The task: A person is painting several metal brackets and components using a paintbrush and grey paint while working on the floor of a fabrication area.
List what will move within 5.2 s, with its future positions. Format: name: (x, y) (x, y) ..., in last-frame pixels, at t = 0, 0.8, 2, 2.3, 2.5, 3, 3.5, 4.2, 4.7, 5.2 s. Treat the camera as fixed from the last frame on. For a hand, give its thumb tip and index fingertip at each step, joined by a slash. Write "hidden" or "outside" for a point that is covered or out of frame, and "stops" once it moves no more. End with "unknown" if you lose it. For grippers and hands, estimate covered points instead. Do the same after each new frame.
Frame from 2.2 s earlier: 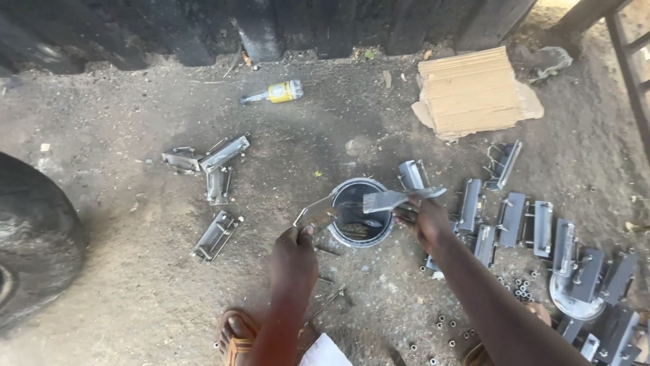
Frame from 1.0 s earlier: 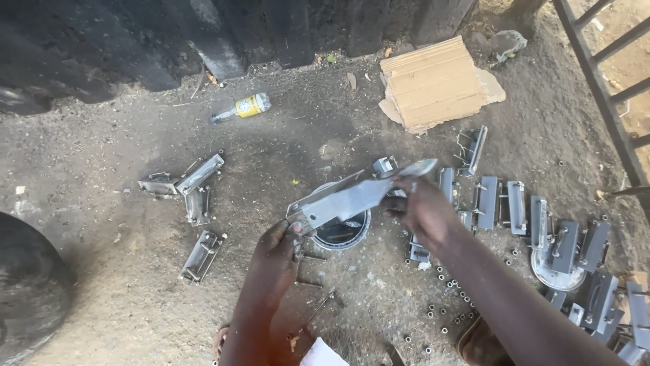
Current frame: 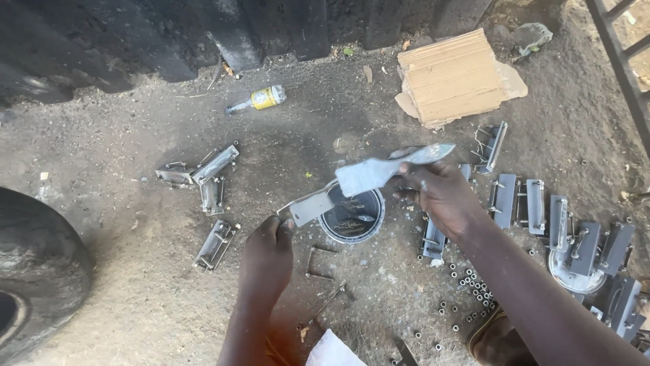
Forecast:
paintbrush: (392, 167) (345, 227) (357, 194) (343, 200) (359, 186) (354, 194) (385, 168) (397, 165) (419, 153) (419, 147)
metal angle bracket with holes: (317, 203) (309, 229) (336, 217) (329, 217) (333, 215) (327, 211) (323, 202) (320, 197) (318, 194) (317, 188)
left hand: (282, 227)/(290, 216) (280, 231)/(285, 243) (298, 230)/(304, 247) (297, 238)/(309, 244) (298, 240)/(310, 244) (295, 234)/(308, 238) (288, 228)/(304, 230) (286, 222)/(302, 223) (283, 220)/(295, 226) (280, 221)/(293, 223)
right hand: (403, 170)/(394, 166) (354, 236)/(350, 219) (368, 204)/(365, 188) (366, 211)/(368, 198) (371, 205)/(374, 193) (367, 207)/(367, 195) (389, 179)/(391, 168) (405, 176)/(402, 162) (428, 172)/(425, 152) (425, 164)/(422, 143)

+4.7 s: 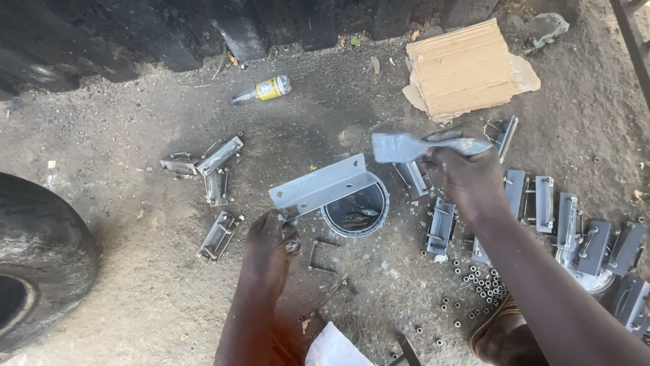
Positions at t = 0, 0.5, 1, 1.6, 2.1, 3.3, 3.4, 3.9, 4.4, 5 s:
paintbrush: (429, 146) (429, 140) (399, 166) (431, 156) (382, 170) (390, 176) (412, 167) (424, 168) (417, 179) (446, 147)
metal angle bracket with holes: (323, 186) (322, 180) (329, 196) (336, 186) (344, 198) (360, 208) (356, 205) (352, 203) (385, 231) (338, 193)
left hand: (288, 212)/(299, 218) (285, 213)/(297, 215) (300, 214)/(311, 218) (296, 209)/(312, 207) (308, 217)/(323, 220) (308, 234)/(323, 229) (305, 227)/(315, 229) (300, 222)/(311, 229) (323, 244)/(346, 237) (301, 222)/(315, 219)
right hand: (437, 166)/(435, 146) (435, 157)/(432, 136) (406, 168)/(398, 158) (441, 157)/(440, 148) (393, 186)/(388, 169) (402, 166)/(398, 167) (424, 159)/(416, 161) (434, 162)/(434, 164) (428, 161)/(429, 166) (453, 143)/(456, 143)

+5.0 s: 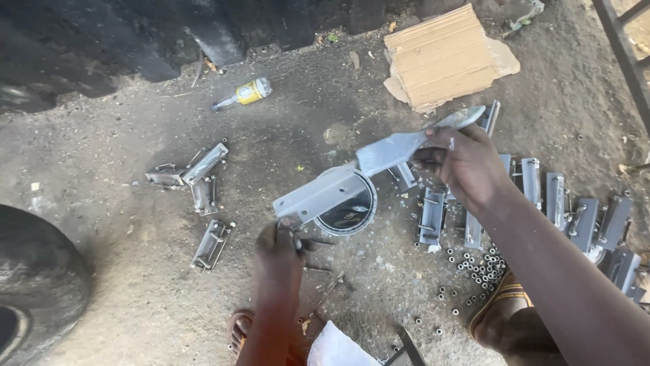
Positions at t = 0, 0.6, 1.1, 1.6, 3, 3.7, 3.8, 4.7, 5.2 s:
paintbrush: (420, 139) (370, 181) (441, 104) (429, 131) (320, 244) (327, 237) (331, 243) (320, 217) (346, 193)
metal angle bracket with holes: (320, 194) (289, 171) (336, 181) (320, 214) (298, 245) (307, 275) (292, 266) (288, 247) (288, 234)
left hand: (284, 227)/(300, 222) (303, 226)/(301, 232) (327, 237)/(328, 237) (283, 231)/(295, 231) (301, 257)/(308, 271) (276, 277)/(282, 278) (263, 273)/(271, 271) (257, 256)/(269, 250) (247, 251)/(257, 246)
right hand: (427, 136)/(430, 135) (379, 176)/(374, 179) (468, 100)/(447, 99) (445, 103)/(437, 116) (326, 249)/(322, 250) (318, 238)/(326, 254) (315, 218)/(324, 241) (327, 215)/(326, 209) (345, 190)/(349, 184)

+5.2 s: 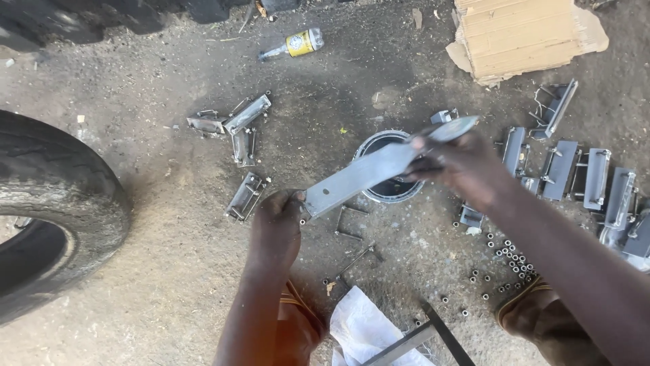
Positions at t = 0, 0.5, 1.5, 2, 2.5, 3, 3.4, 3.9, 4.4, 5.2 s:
paintbrush: (414, 148) (387, 209) (403, 262) (494, 203) (502, 179) (492, 180) (489, 182) (493, 148) (438, 217) (453, 223)
metal angle bracket with holes: (341, 187) (321, 191) (344, 146) (386, 138) (417, 138) (419, 140) (423, 141) (427, 179) (440, 270) (409, 182)
square metal U-bolt: (343, 220) (343, 220) (368, 247) (455, 163) (480, 135) (465, 139) (465, 143) (434, 182) (433, 249) (417, 200)
left hand: (299, 198)/(306, 196) (307, 214)/(321, 213) (322, 192)/(331, 182) (357, 180)/(355, 169) (389, 182)/(389, 169) (391, 179)/(393, 165) (387, 183)/(389, 171) (386, 200)/(397, 196) (402, 244)/(424, 248) (417, 218)/(424, 236)
right hand: (418, 144)/(416, 141) (385, 218)/(393, 229) (378, 252)/(379, 254) (466, 166)/(462, 169) (485, 142)/(475, 137) (469, 145)/(462, 141) (459, 150)/(458, 146) (474, 167)/(474, 162) (429, 230)/(428, 227) (433, 198)/(424, 211)

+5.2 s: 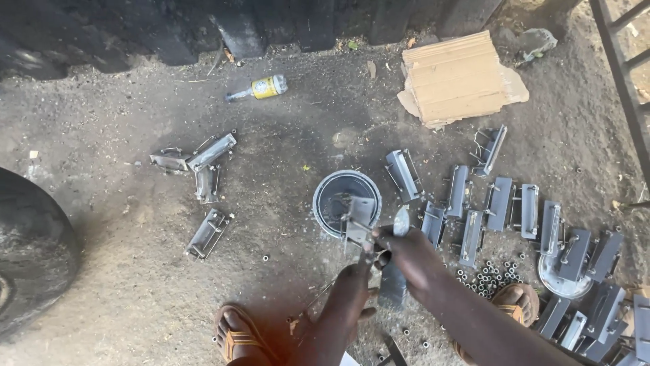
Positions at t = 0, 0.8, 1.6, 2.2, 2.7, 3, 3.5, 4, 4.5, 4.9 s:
paintbrush: (396, 258) (390, 265) (396, 225) (393, 212) (370, 241) (372, 242) (364, 246) (369, 238) (359, 248) (384, 222)
metal angle bracket with holes: (359, 221) (328, 220) (290, 320) (280, 253) (285, 217) (277, 208) (272, 203) (267, 206) (278, 291) (280, 255)
square metal U-bolt: (363, 238) (320, 230) (281, 297) (285, 245) (279, 221) (273, 217) (269, 216) (264, 218) (270, 233) (274, 244)
left hand: (366, 254)/(376, 271) (344, 240)/(323, 243) (300, 308)/(255, 295) (297, 275)/(262, 238) (297, 261)/(261, 224) (294, 250)/(254, 240) (294, 250)/(245, 223) (296, 238)/(239, 209) (303, 278)/(244, 281) (305, 252)/(248, 245)
right hand: (378, 236)/(371, 248) (367, 240)/(358, 253) (400, 201)/(391, 229) (392, 201)/(379, 210) (382, 228)/(373, 240) (384, 233)/(371, 243) (376, 235)/(364, 246) (386, 226)/(363, 232) (358, 251)/(356, 246) (382, 216)/(378, 220)

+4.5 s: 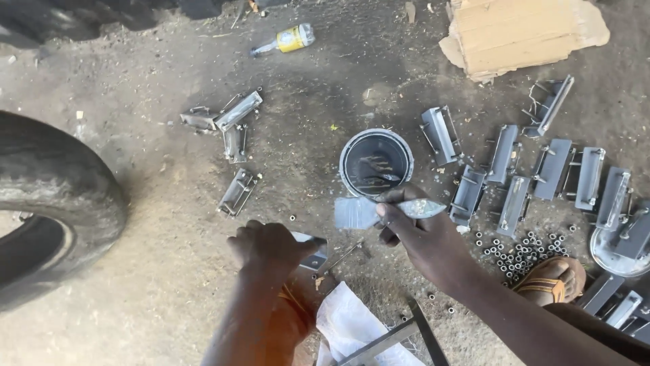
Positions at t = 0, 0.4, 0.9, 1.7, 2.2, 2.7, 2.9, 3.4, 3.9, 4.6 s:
paintbrush: (386, 211) (416, 185) (376, 222) (398, 188) (369, 222) (363, 219) (372, 214) (380, 204) (428, 171) (371, 233)
metal angle bracket with holes: (303, 251) (304, 215) (326, 216) (311, 207) (306, 215) (308, 213) (309, 213) (309, 197) (306, 180) (311, 216)
square metal U-bolt: (293, 193) (298, 205) (325, 204) (312, 205) hidden hidden hidden (312, 200) (299, 182) (291, 230)
left hand: (327, 239)/(270, 239) (329, 214)/(272, 204) (349, 214)/(298, 206) (333, 216)/(284, 205) (328, 212)/(275, 217) (332, 213)/(283, 222) (336, 210)/(281, 223) (337, 207)/(282, 200) (327, 192)/(270, 186) (297, 224)/(294, 213)
right hand: (384, 214)/(383, 210) (414, 178)/(409, 182) (375, 224)/(381, 223) (402, 186)/(389, 186) (360, 231)/(363, 221) (356, 227)/(364, 227) (369, 220)/(370, 215) (371, 210)/(373, 205) (425, 166)/(422, 167) (378, 237)/(377, 236)

